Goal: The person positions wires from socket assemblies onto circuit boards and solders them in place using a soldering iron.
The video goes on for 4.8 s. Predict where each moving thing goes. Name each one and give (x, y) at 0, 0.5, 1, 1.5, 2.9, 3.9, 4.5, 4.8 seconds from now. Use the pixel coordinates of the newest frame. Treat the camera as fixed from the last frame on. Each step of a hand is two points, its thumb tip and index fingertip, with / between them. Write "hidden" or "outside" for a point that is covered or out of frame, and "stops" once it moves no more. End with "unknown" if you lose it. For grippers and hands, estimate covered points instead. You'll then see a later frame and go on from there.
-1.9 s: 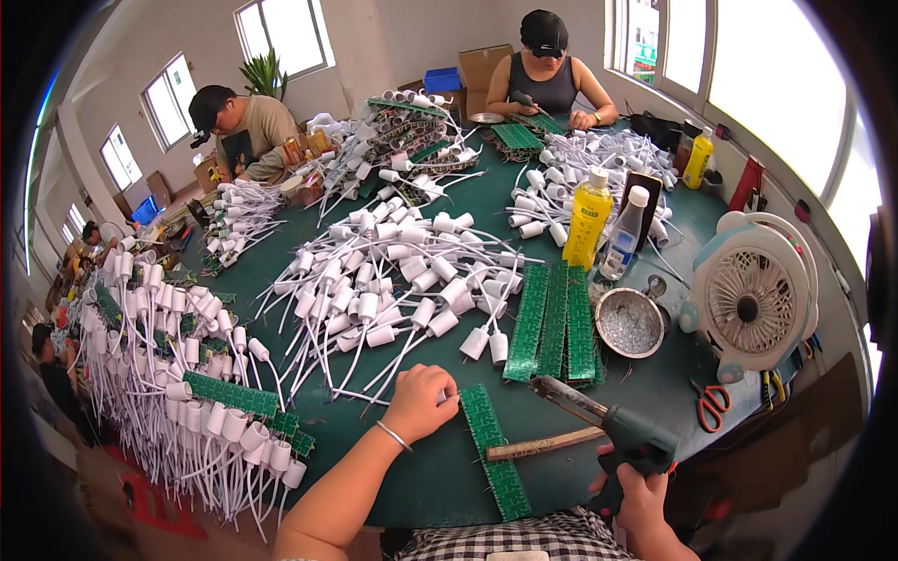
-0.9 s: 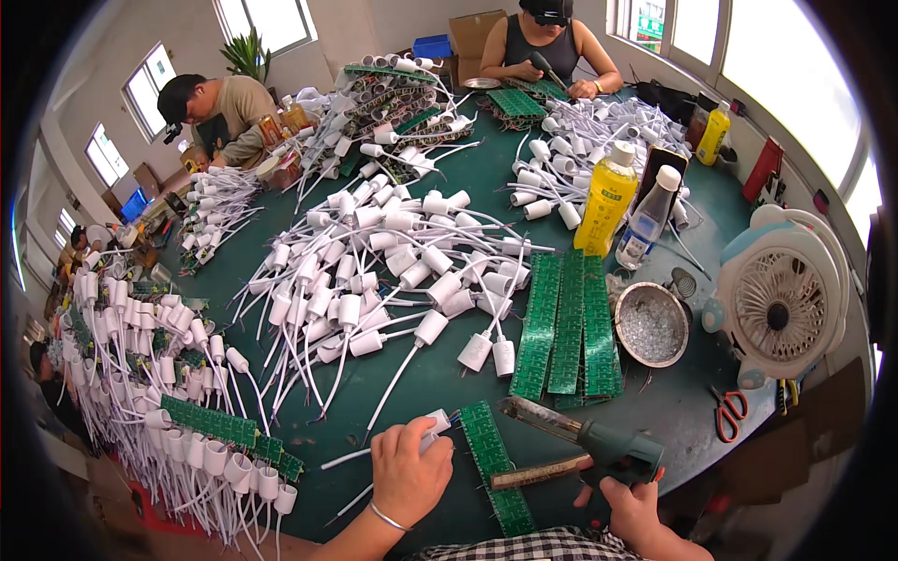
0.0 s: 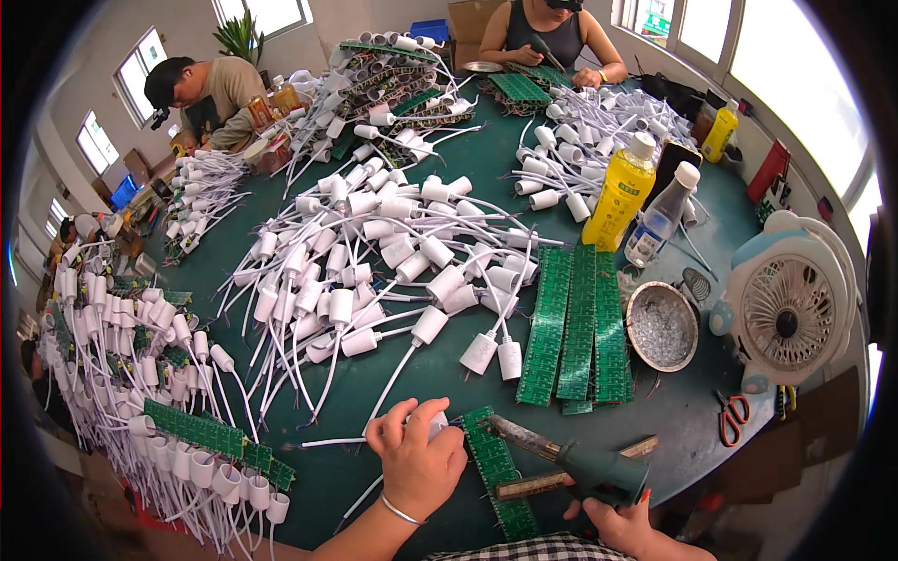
dark green soldering gun: (596, 468) (587, 479) (583, 481) (603, 468) (580, 478) (607, 470) (625, 469) (640, 455)
white socket with wire: hidden hidden hidden hidden hidden hidden (437, 442) (458, 413)
left hand: (453, 443)/(455, 440) (456, 442)/(459, 441) (456, 442)/(456, 443) (456, 441)/(455, 440) (455, 442)/(458, 440) (458, 442)/(461, 439) (436, 458)/(440, 431) (435, 414)/(449, 405)
right hand: (586, 502)/(581, 473) (577, 505)/(576, 486) (573, 504)/(575, 483) (593, 500)/(590, 466) (575, 508)/(573, 472) (590, 503)/(591, 470) (612, 500)/(613, 461) (628, 491)/(631, 448)

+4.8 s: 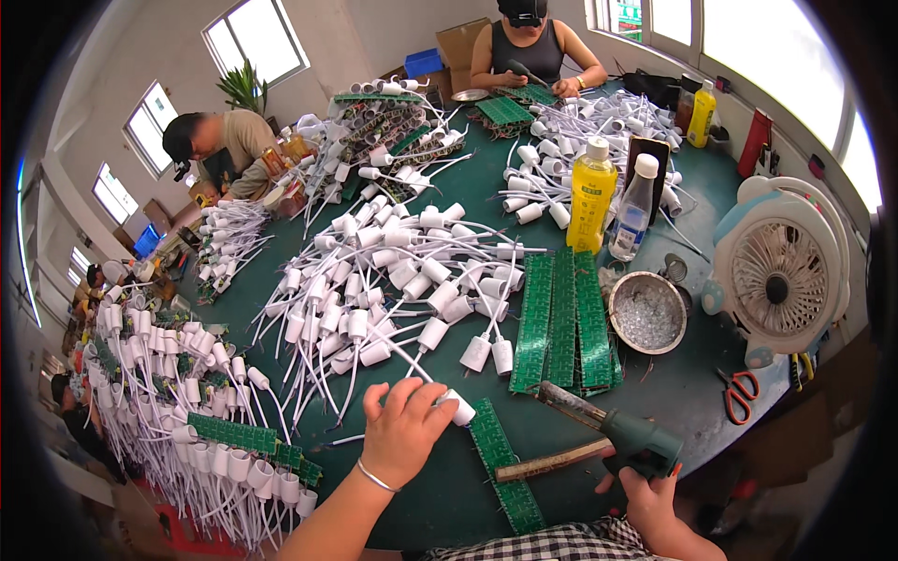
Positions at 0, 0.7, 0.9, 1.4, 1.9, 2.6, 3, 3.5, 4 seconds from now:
dark green soldering gun: (634, 438) (638, 430) (643, 429) (614, 466) (599, 485) (588, 487) (605, 482) (591, 485) (585, 488)
white socket with wire: (434, 332) (402, 299) (415, 374) (441, 448) (451, 454) stops
left hand: (437, 410)/(448, 402) (412, 321)/(401, 288) (440, 389)/(438, 351) (461, 452)/(458, 443) (465, 454)/(460, 451) stops
right hand: (626, 473)/(625, 431) (627, 465)/(629, 429) (627, 465)/(628, 428) (601, 497)/(597, 468) (588, 505)/(590, 489) (578, 509)/(586, 478) (591, 502)/(594, 480) (576, 509)/(585, 482) (573, 516)/(586, 477)

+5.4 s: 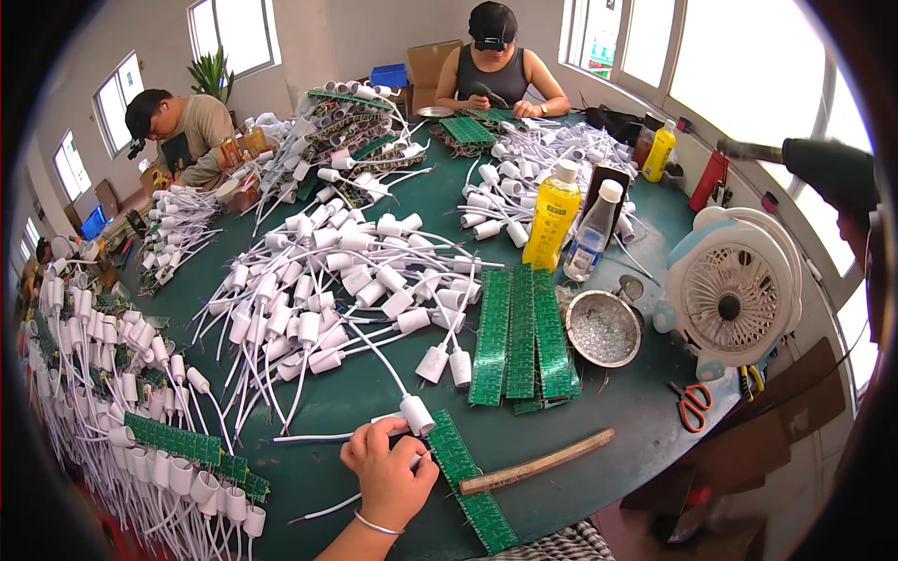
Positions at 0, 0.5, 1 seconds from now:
dark green soldering gun: hidden (618, 421) (579, 490)

